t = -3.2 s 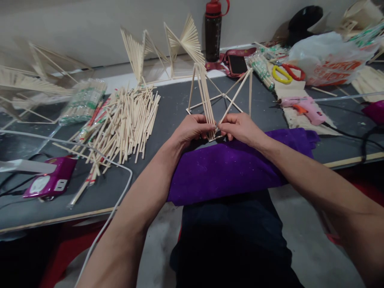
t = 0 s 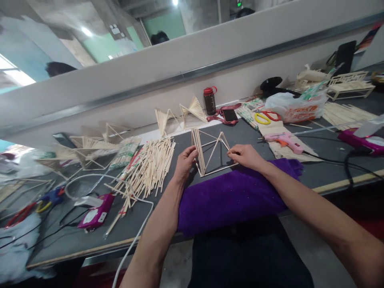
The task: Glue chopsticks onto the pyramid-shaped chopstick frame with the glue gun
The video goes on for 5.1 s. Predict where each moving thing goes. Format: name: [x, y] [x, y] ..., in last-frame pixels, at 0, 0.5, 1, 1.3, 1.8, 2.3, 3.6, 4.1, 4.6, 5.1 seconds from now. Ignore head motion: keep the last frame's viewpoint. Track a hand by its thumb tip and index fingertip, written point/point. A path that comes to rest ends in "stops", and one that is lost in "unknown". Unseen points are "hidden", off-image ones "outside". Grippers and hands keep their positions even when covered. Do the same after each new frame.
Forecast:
left hand: [199, 151]/[199, 148] [198, 145]/[197, 144] [197, 142]/[197, 142] [197, 142]/[197, 142] [198, 142]/[197, 142] [198, 142]/[198, 143] [198, 142]/[197, 143] [199, 142]/[198, 142] [190, 141]/[189, 141] [191, 143]/[189, 143]
right hand: [230, 154]/[229, 159] [222, 158]/[226, 164] [204, 122]/[199, 124] [202, 126]/[195, 126] [205, 129]/[198, 130] [202, 127]/[198, 128] unknown

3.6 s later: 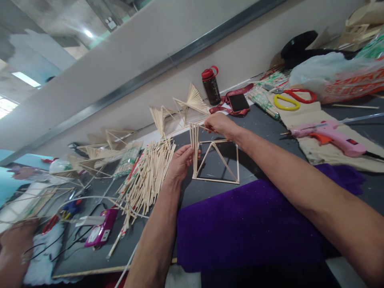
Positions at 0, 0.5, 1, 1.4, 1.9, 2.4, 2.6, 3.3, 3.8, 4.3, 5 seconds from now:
purple cloth: [257, 223] [257, 223] [257, 223] [257, 223] [257, 223] [266, 225] [254, 221] [236, 220] [241, 220] [253, 221] [253, 221]
left hand: [196, 148]/[196, 148] [197, 149]/[197, 147] [188, 145]/[187, 145] [190, 148]/[187, 147] [177, 144]/[178, 141] [183, 223]/[180, 214] [185, 241]/[180, 232] [170, 244]/[170, 244] [173, 249]/[172, 246] [159, 208]/[157, 198] [189, 155]/[192, 156]

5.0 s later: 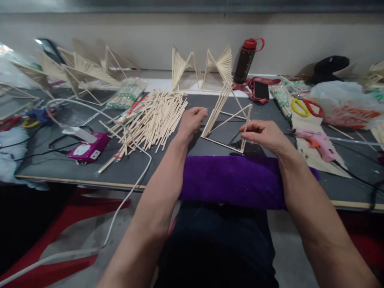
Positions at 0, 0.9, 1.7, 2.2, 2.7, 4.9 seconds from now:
pyramid-shaped chopstick frame: [227, 121] [233, 115] stops
left hand: [207, 111]/[208, 114] [218, 128]/[220, 121] [221, 132]/[225, 125] [220, 128]/[223, 121] [223, 124]/[223, 117] [223, 127]/[223, 124]
right hand: [241, 134]/[242, 133] [252, 124]/[254, 126] [233, 139]/[233, 142] [322, 102]/[317, 107] [311, 102]/[307, 107] [266, 108]/[261, 108]

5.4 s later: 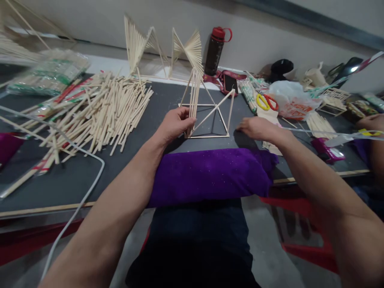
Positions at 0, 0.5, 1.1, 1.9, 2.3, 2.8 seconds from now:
left hand: [196, 122]/[196, 118] [195, 121]/[196, 118] [189, 114]/[189, 108] [205, 116]/[206, 114] [192, 101]/[193, 103] [181, 107]/[178, 99]
right hand: [243, 128]/[238, 130] [242, 125]/[238, 126] [252, 125]/[249, 125] [281, 85]/[270, 83] [336, 64]/[331, 63] [268, 86]/[268, 79]

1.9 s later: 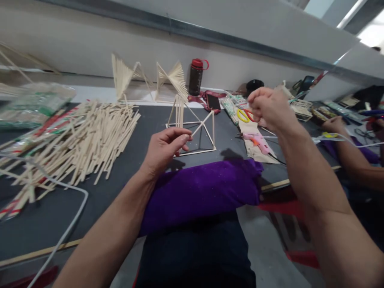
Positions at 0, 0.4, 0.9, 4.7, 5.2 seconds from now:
left hand: [190, 138]/[191, 135] [177, 125]/[178, 127] [168, 130]/[166, 122] unknown
right hand: [252, 105]/[244, 104] [294, 83]/[291, 83] [244, 104]/[244, 98] [119, 118]/[123, 117] [127, 125]/[127, 123]

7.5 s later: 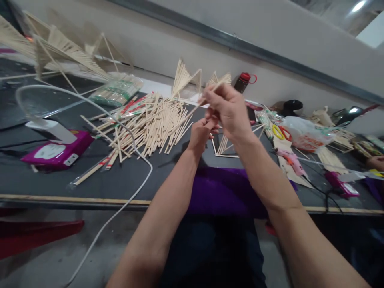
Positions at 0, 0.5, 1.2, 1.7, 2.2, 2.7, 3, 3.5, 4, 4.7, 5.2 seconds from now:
pyramid-shaped chopstick frame: [231, 144] [231, 144] [231, 144] [231, 144] [231, 144] [232, 135] stops
single wooden chopstick: [202, 102] [259, 108] [260, 120] [259, 125] [266, 108] [239, 125] [235, 129] [233, 130] [231, 130] [228, 130] [228, 130]
left hand: [214, 118]/[216, 121] [233, 129]/[234, 132] [239, 144]/[235, 147] [241, 146]/[233, 149] [235, 136]/[231, 137] [227, 139]/[222, 134] [229, 143]/[226, 138] [230, 146]/[228, 140] stops
right hand: [203, 91]/[207, 96] [265, 96]/[262, 100] [290, 92]/[276, 101] [285, 97]/[281, 102] [283, 89]/[285, 86] [251, 103]/[252, 101] [244, 108]/[245, 107] [241, 111]/[241, 109] [238, 111]/[238, 109] [235, 111]/[232, 110] [234, 110]/[232, 110]

